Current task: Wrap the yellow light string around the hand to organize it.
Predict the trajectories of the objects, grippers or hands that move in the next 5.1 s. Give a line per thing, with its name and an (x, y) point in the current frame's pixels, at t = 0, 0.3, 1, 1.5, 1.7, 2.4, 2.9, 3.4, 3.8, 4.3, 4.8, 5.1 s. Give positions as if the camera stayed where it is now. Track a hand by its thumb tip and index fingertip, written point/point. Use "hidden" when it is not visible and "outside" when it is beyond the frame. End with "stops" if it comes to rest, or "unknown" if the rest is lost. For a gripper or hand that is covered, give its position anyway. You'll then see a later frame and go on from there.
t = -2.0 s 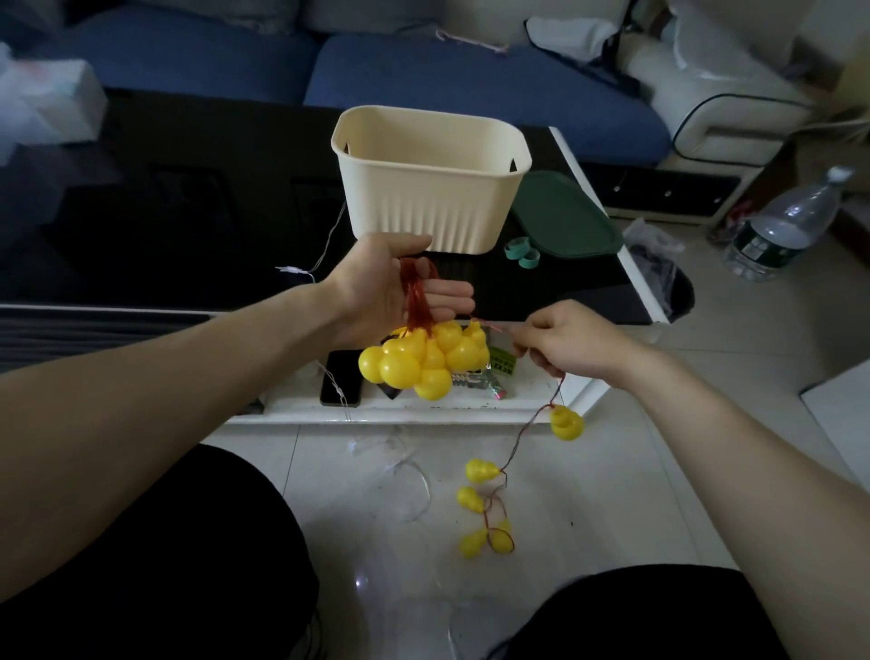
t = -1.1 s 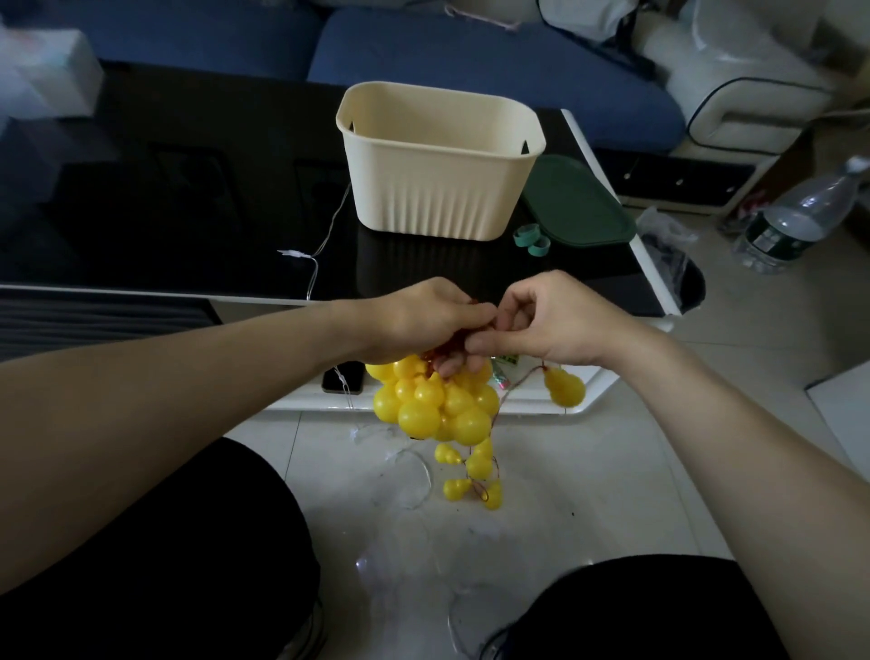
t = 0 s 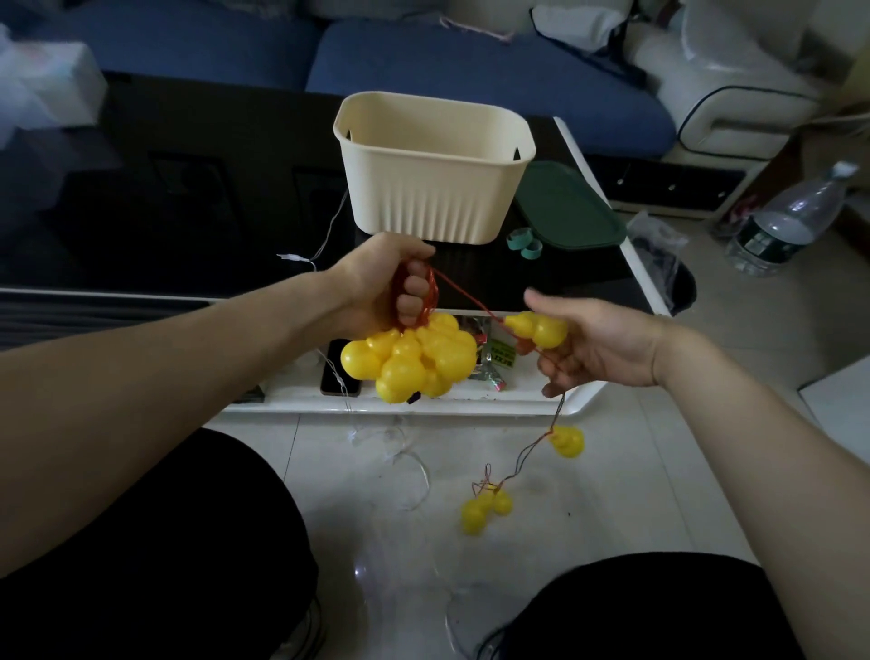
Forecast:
yellow gourd light string with red wire: (411, 354) (427, 347) (441, 350) (434, 396) (421, 394) (420, 373) (392, 344) (405, 352) (386, 334) (390, 317) (390, 346) (404, 353)
left hand: (431, 257)/(411, 268) (446, 250)/(435, 267) (462, 270)/(487, 296) (487, 326)/(484, 358) (492, 337)/(486, 361) (469, 278)/(440, 292) (409, 251)/(384, 257) (457, 264)/(426, 287) (420, 243)/(394, 260) (375, 203)/(369, 237) (426, 260)/(412, 277) (425, 258)/(424, 277)
right hand: (519, 296)/(517, 360) (472, 308)/(508, 354) (485, 329)/(458, 333) (451, 345)/(488, 325) (469, 381)/(484, 352) (484, 300)/(494, 339) (524, 288)/(522, 347) (446, 385)/(435, 366) (459, 346)/(421, 365) (474, 326)/(476, 343) (489, 279)/(486, 293) (452, 337)/(430, 337)

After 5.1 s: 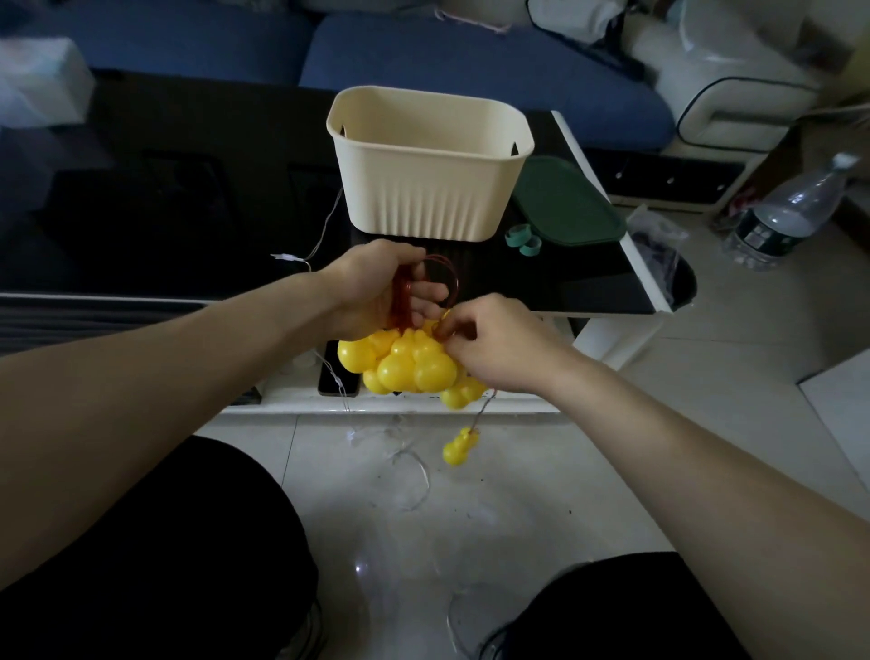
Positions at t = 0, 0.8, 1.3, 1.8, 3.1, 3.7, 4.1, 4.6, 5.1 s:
yellow gourd light string with red wire: (402, 354) (414, 400) (405, 404) (433, 397) (395, 368) (421, 356) (440, 407) (406, 412) (399, 385)
left hand: (423, 256)/(422, 276) (478, 338)/(467, 365) (476, 336)/(451, 358) (465, 301)/(463, 326) (421, 273)/(415, 289) (437, 256)/(441, 274) (486, 309)/(501, 347) (487, 338)/(461, 370) (450, 304)/(419, 329)
right hand: (451, 337)/(428, 338) (461, 374)/(477, 334) (470, 337)/(465, 325) (467, 327)/(470, 324) (525, 299)/(540, 341) (448, 375)/(461, 388) (462, 351)/(463, 359) (482, 353)/(491, 341) (497, 313)/(475, 337)

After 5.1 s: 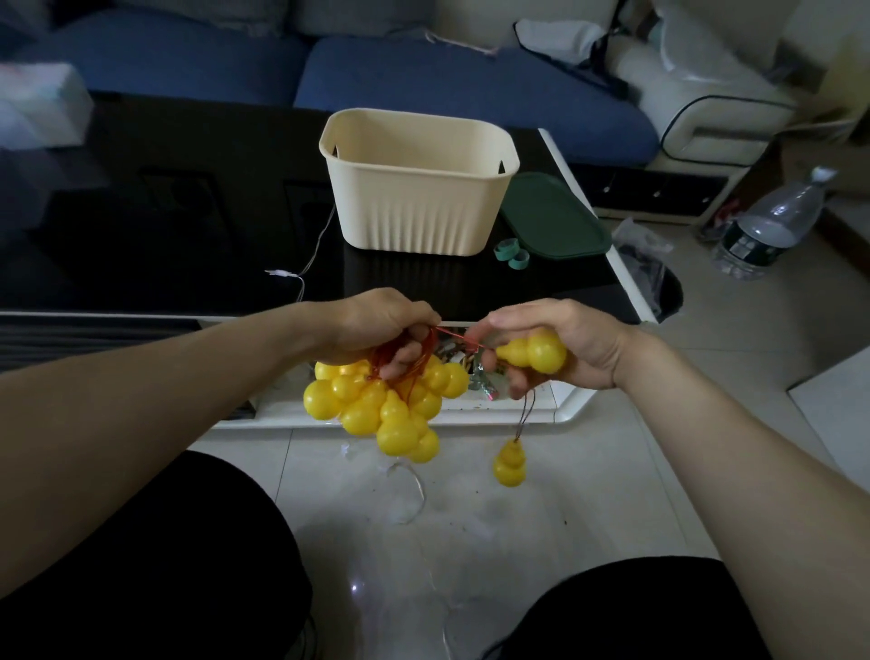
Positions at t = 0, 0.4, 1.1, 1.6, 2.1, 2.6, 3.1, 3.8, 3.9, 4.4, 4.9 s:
yellow gourd light string with red wire: (389, 397) (366, 376) (419, 359) (436, 414) (423, 409) (406, 405) (414, 392) (424, 395) (431, 398) (445, 373) (452, 401)
left hand: (438, 317)/(408, 342) (406, 283)/(388, 305) (441, 259)/(457, 275) (483, 330)/(478, 367) (462, 339)/(439, 365) (460, 321)/(423, 360) (442, 298)/(432, 341) (450, 284)/(423, 331) (451, 283)/(426, 327) (466, 258)/(435, 310) (461, 297)/(461, 353)
right hand: (483, 326)/(463, 350) (500, 344)/(509, 368) (449, 353)/(460, 369) (456, 357)/(469, 355) (463, 355)/(465, 360) (448, 366)/(445, 321) (421, 346)/(441, 336) (436, 337)/(440, 325) (435, 326)/(436, 322) (458, 318)/(460, 322) (466, 340)/(454, 328)

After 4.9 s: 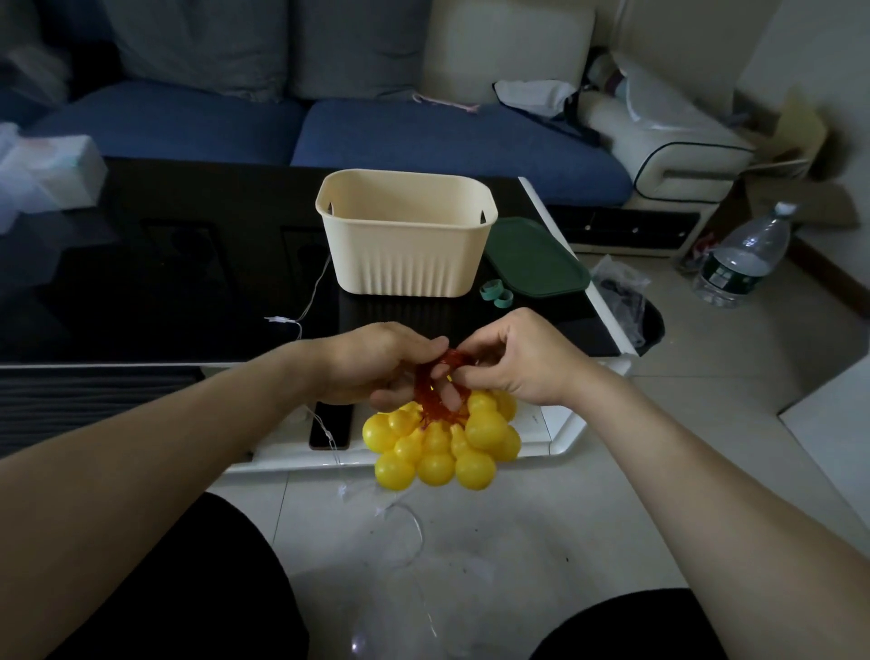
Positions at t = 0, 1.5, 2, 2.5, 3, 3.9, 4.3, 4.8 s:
yellow gourd light string with red wire: (442, 435) (408, 419) (413, 412) (416, 426) (420, 423) (424, 422) (403, 427) (407, 427)
green hook-and-loop strap: (503, 298) (497, 308) (450, 308) (443, 363) (458, 359) (460, 379) stops
green hook-and-loop strap: (492, 290) (469, 303) stops
left hand: (447, 338)/(449, 390) (409, 338)/(410, 367) (408, 326)/(406, 356) (441, 344)/(420, 366) (440, 350)/(421, 367) (433, 344)/(431, 371) (411, 380)/(429, 388) (423, 376)/(433, 386)
right hand: (453, 377)/(442, 367) (490, 309)/(489, 308) (445, 322)/(446, 321) (439, 340)/(438, 357) (443, 344)/(464, 357) (436, 356)/(442, 377) (441, 376)/(433, 375) (438, 372)/(434, 366)

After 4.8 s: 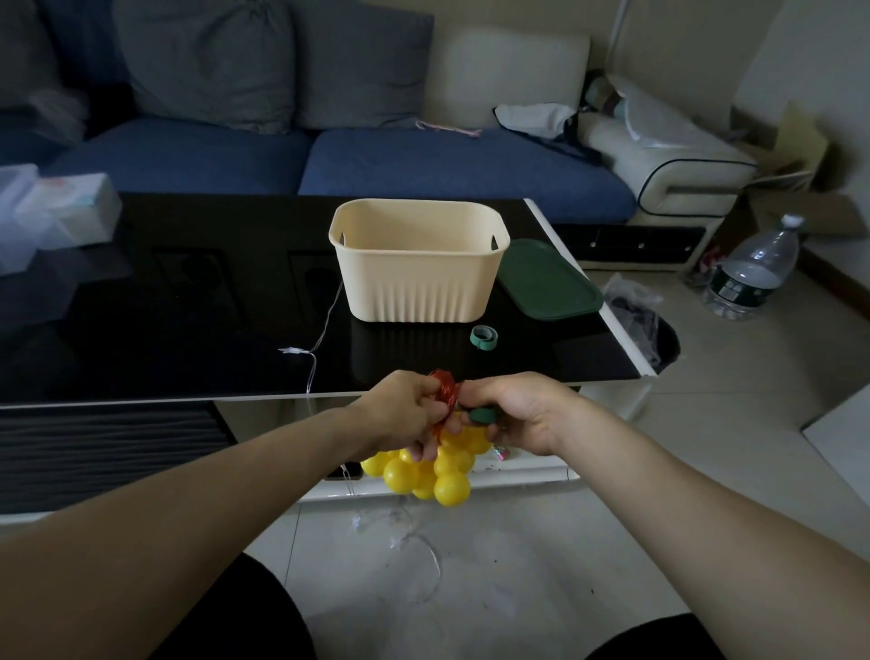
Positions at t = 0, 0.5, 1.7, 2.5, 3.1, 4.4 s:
yellow gourd light string with red wire: (427, 460) (433, 455) (436, 444) (438, 449) (448, 443) (435, 445)
green hook-and-loop strap: (481, 415) (486, 394) hidden (471, 400) hidden (439, 370)
left hand: (442, 407)/(452, 416) (451, 403)/(458, 407) (446, 397)/(457, 402) (449, 396)/(446, 412) (449, 391)/(449, 414) (436, 379)/(428, 401)
right hand: (456, 402)/(452, 396) (461, 393)/(453, 388) (430, 373)/(441, 362) (428, 370)/(440, 385) (434, 378)/(459, 355) (451, 377)/(452, 368)

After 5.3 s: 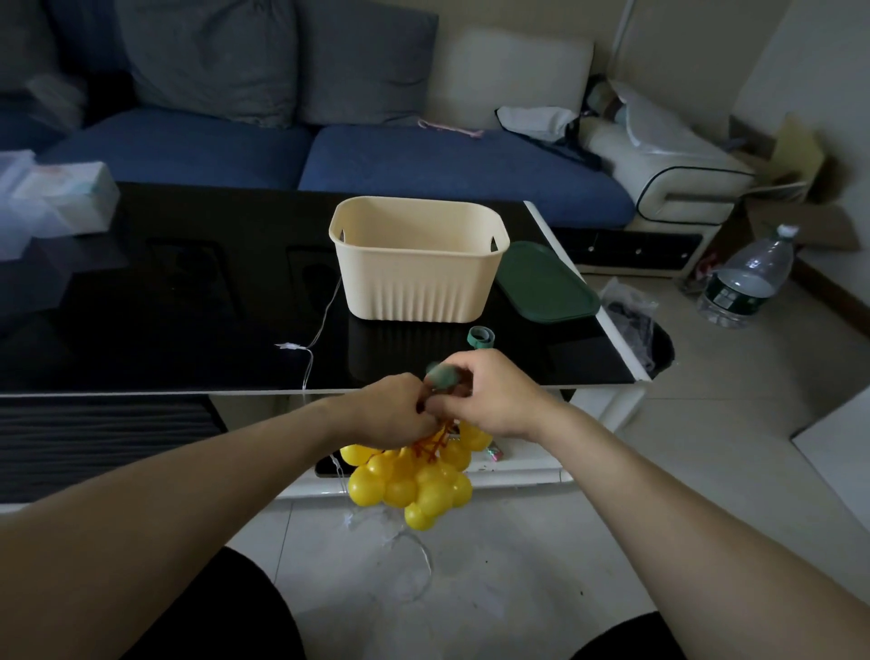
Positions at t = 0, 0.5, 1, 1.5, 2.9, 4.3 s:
yellow gourd light string with red wire: (415, 472) (436, 477) (447, 479) (446, 469) (446, 452) (438, 464)
green hook-and-loop strap: (440, 377) (443, 394) (460, 368) (487, 338) (481, 365) (477, 397)
left hand: (437, 410)/(414, 427) (440, 418)/(432, 422) (451, 415)/(462, 433) (449, 405)/(448, 428) (458, 370)/(449, 409) (458, 389)/(464, 385)
right hand: (428, 402)/(428, 389) (454, 389)/(445, 397) (455, 358)/(473, 364) (488, 361)/(487, 351) (461, 384)/(472, 384) (461, 395)/(461, 391)

